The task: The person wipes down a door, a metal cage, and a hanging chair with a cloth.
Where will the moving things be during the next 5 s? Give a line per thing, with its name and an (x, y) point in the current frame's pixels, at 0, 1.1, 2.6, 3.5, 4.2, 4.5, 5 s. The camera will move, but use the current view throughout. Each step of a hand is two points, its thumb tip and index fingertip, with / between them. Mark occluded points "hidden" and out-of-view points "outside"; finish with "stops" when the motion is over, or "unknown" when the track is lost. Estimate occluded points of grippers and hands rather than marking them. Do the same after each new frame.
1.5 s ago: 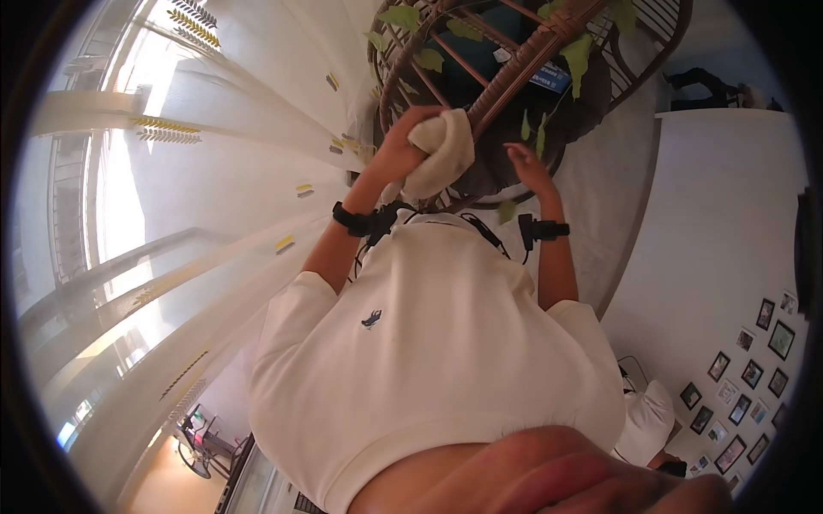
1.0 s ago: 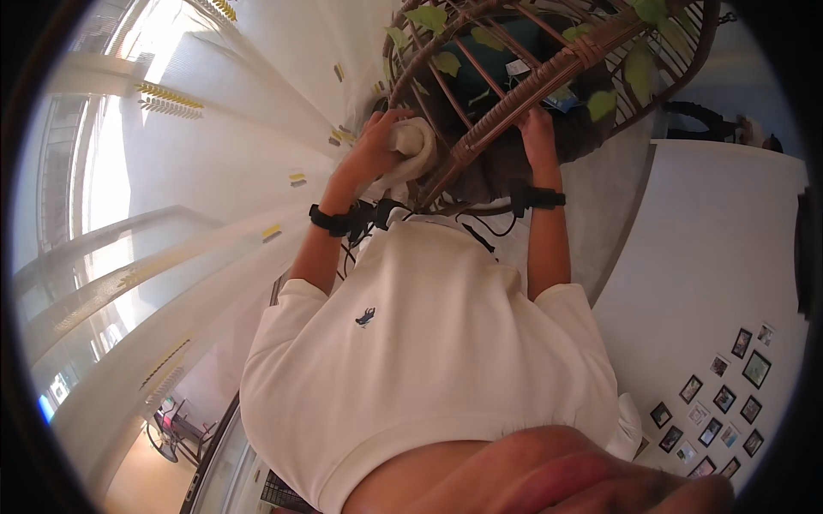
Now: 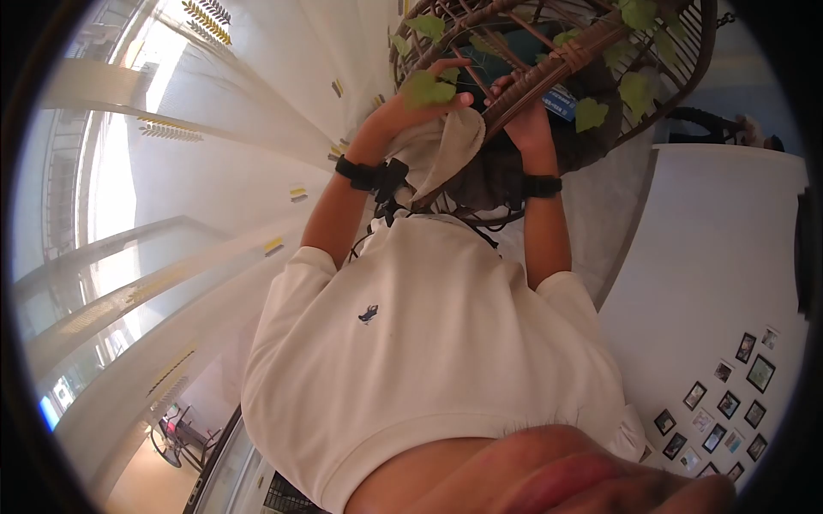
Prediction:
beige cleaning cloth: (445, 146) (404, 237) (427, 225) (429, 257) (442, 251) (456, 241) (464, 237)
brown wicker hanging chair: (534, 87) (511, 94) (511, 94) (490, 182) (491, 177) (541, 166) (541, 166)
artificial green leaf vine: (432, 85) (433, 143) (494, 156) (505, 214) (503, 220) (518, 215) (540, 198)
left hand: (467, 90)/(469, 71) (425, 208)/(411, 206) (433, 184)/(433, 174) (446, 236)/(446, 230) (469, 238)/(478, 238) (481, 235)/(486, 237) (491, 235)/(497, 233)
right hand: (529, 80)/(509, 75) (498, 139)/(504, 114) (477, 179)/(480, 177) (496, 199)/(488, 188) (493, 227)/(493, 221) (498, 231)/(510, 229) (507, 226)/(512, 227)

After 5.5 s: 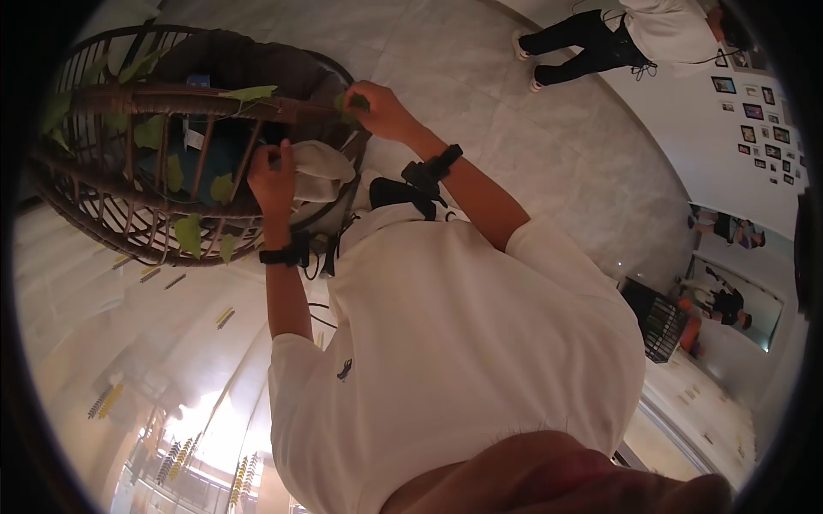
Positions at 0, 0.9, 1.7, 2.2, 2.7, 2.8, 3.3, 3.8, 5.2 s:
beige cleaning cloth: (319, 171) (325, 117) (320, 80) (327, 68) (334, 99) (316, 111) (313, 154) (309, 152) (336, 141)
brown wicker hanging chair: (199, 141) (199, 141) (173, 129) (172, 135) (179, 151) (177, 150) (173, 152) (184, 160) (194, 132)
artificial green leaf vine: (283, 98) (280, 60) (276, 83) stops
left hand: (291, 142)/(286, 150) (308, 88)/(302, 100) (258, 123)/(256, 105) (275, 133)/(272, 122) (263, 131)/(269, 118) (263, 129)/(269, 116) (262, 142)/(262, 137) (259, 145)/(260, 141) (298, 180)/(282, 174)
right hand: (346, 108)/(346, 104) (337, 143)/(332, 122) (309, 101)/(304, 79) (314, 90)/(306, 70) (345, 110)/(337, 83) (323, 129)/(313, 102) (317, 161)/(315, 145) (312, 163)/(308, 148) (334, 157)/(321, 148)

